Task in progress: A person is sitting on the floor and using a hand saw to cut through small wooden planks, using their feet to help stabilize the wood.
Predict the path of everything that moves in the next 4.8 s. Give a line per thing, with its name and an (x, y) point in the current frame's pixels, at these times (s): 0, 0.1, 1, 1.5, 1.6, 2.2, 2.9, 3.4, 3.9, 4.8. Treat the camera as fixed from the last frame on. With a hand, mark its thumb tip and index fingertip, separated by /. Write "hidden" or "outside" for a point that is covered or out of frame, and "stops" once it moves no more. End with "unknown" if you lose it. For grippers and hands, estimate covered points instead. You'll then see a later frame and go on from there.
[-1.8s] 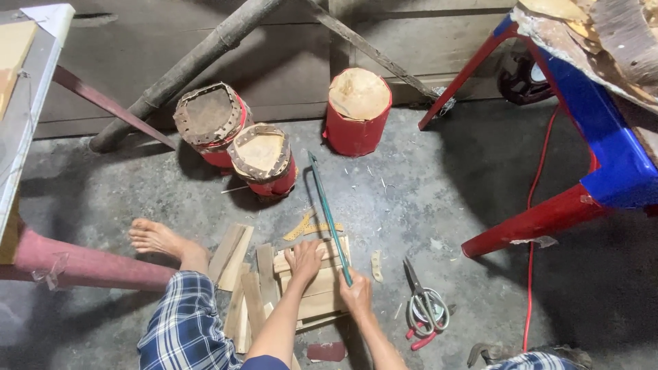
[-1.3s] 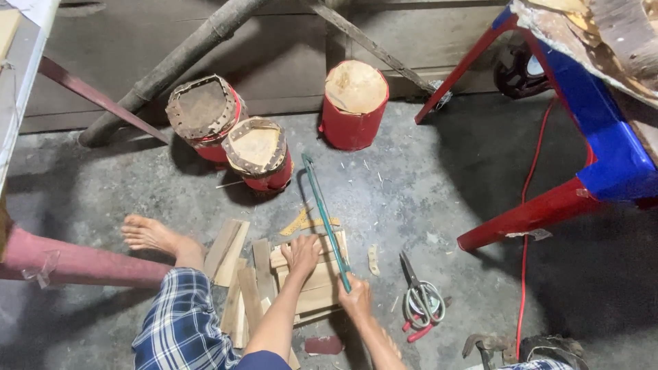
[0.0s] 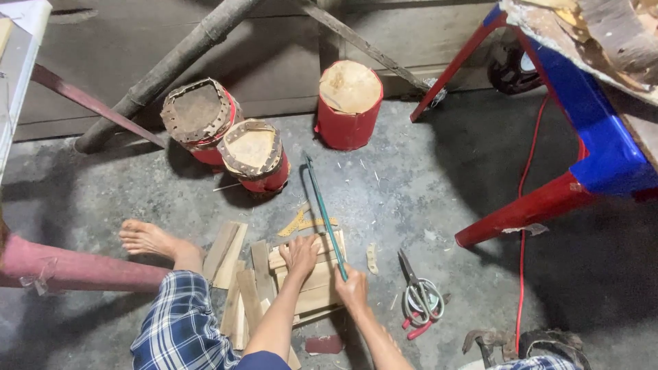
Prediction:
teal hacksaw: (325, 217) (325, 220) (323, 231) (326, 227) (324, 222) (328, 225) (323, 212) (325, 221) (327, 227) (328, 228)
right hand: (339, 269)/(337, 278) (340, 275)/(340, 281) (342, 291)/(342, 297) (341, 284)/(342, 295) (338, 274)/(336, 286) (343, 285)/(345, 294) (337, 265)/(338, 271) (342, 278)/(341, 284) (343, 285)/(344, 292) (345, 284)/(347, 296)

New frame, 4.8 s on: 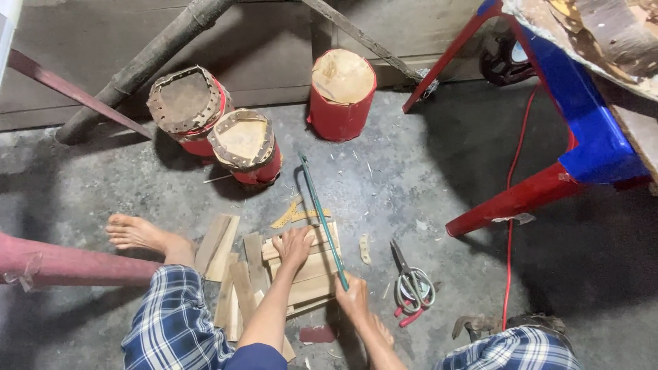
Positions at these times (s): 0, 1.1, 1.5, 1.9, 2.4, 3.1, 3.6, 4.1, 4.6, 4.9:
teal hacksaw: (322, 221) (322, 223) (319, 223) (318, 223) (320, 226) (313, 206) (313, 205) (318, 222) (318, 219) (315, 213)
right hand: (339, 277)/(341, 289) (337, 280)/(340, 292) (334, 284)/(335, 291) (334, 281)/(331, 289) (335, 286)/(333, 295) (325, 260)/(327, 266) (329, 261)/(328, 268) (333, 283)/(332, 288) (332, 280)/(331, 284) (332, 271)/(329, 275)

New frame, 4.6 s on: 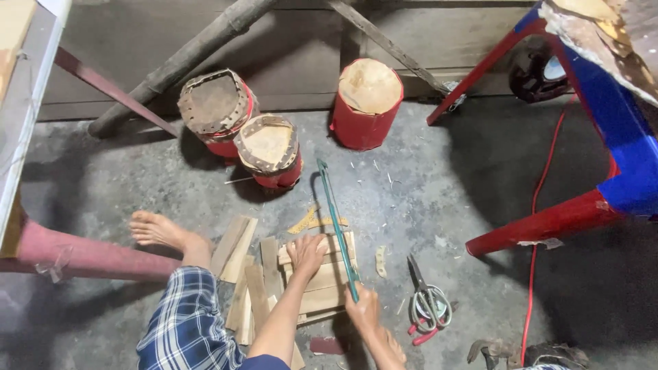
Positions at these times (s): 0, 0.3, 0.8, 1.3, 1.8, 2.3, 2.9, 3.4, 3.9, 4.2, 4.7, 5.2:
teal hacksaw: (338, 228) (337, 221) (337, 223) (337, 228) (337, 223) (332, 207) (338, 226) (338, 230) (334, 217) (338, 225) stops
right hand: (350, 291)/(348, 295) (351, 282)/(347, 285) (351, 280)/(354, 296) (349, 285)/(355, 300) (348, 281)/(347, 285) (343, 262)/(342, 269) (350, 286)/(353, 302) (348, 288)/(354, 303) (349, 276)/(347, 283) (352, 288)/(350, 294) (351, 287)/(349, 291) (346, 280)/(350, 293)

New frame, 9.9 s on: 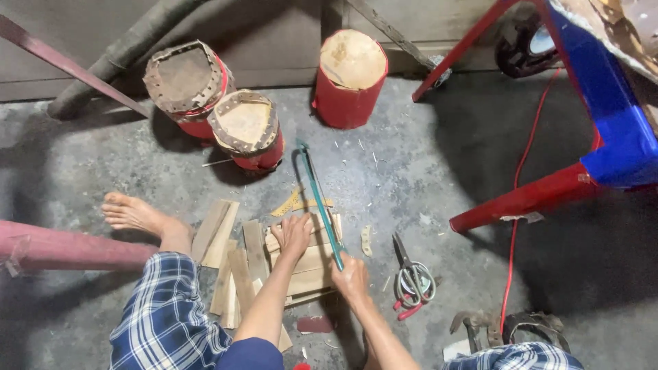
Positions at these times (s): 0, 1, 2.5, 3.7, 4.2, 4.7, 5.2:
teal hacksaw: (321, 206) (319, 192) (322, 209) (319, 210) (315, 203) (315, 196) (311, 196)
small pale wooden plank: (302, 232) (297, 217) (298, 231) stops
right hand: (334, 258)/(334, 268) (341, 262)/(344, 267) (339, 269)/(334, 272) (334, 271)/(333, 273) (331, 260)/(327, 263) (325, 248)/(330, 261) (325, 251)/(329, 262)

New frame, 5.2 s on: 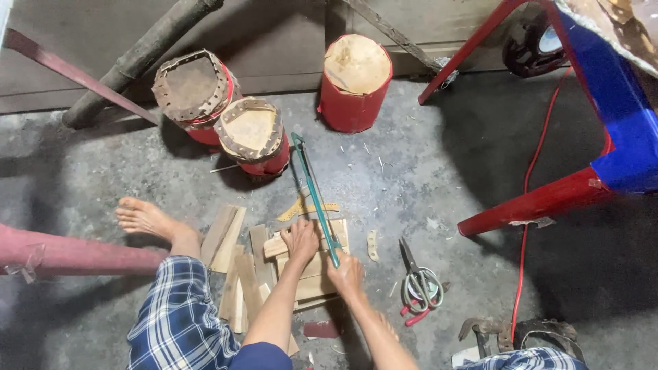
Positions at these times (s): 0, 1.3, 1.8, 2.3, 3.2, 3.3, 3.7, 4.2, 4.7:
teal hacksaw: (316, 199) (318, 202) (319, 207) (321, 214) (326, 217) (326, 214) (325, 220) (326, 219) (328, 225)
right hand: (330, 255)/(334, 266) (329, 259)/(333, 269) (334, 264)/(330, 269) (337, 274)/(333, 280) (341, 274)/(337, 284) (340, 272)/(337, 282) (338, 279)/(334, 285) (344, 280)/(338, 285) (346, 285)/(342, 293)

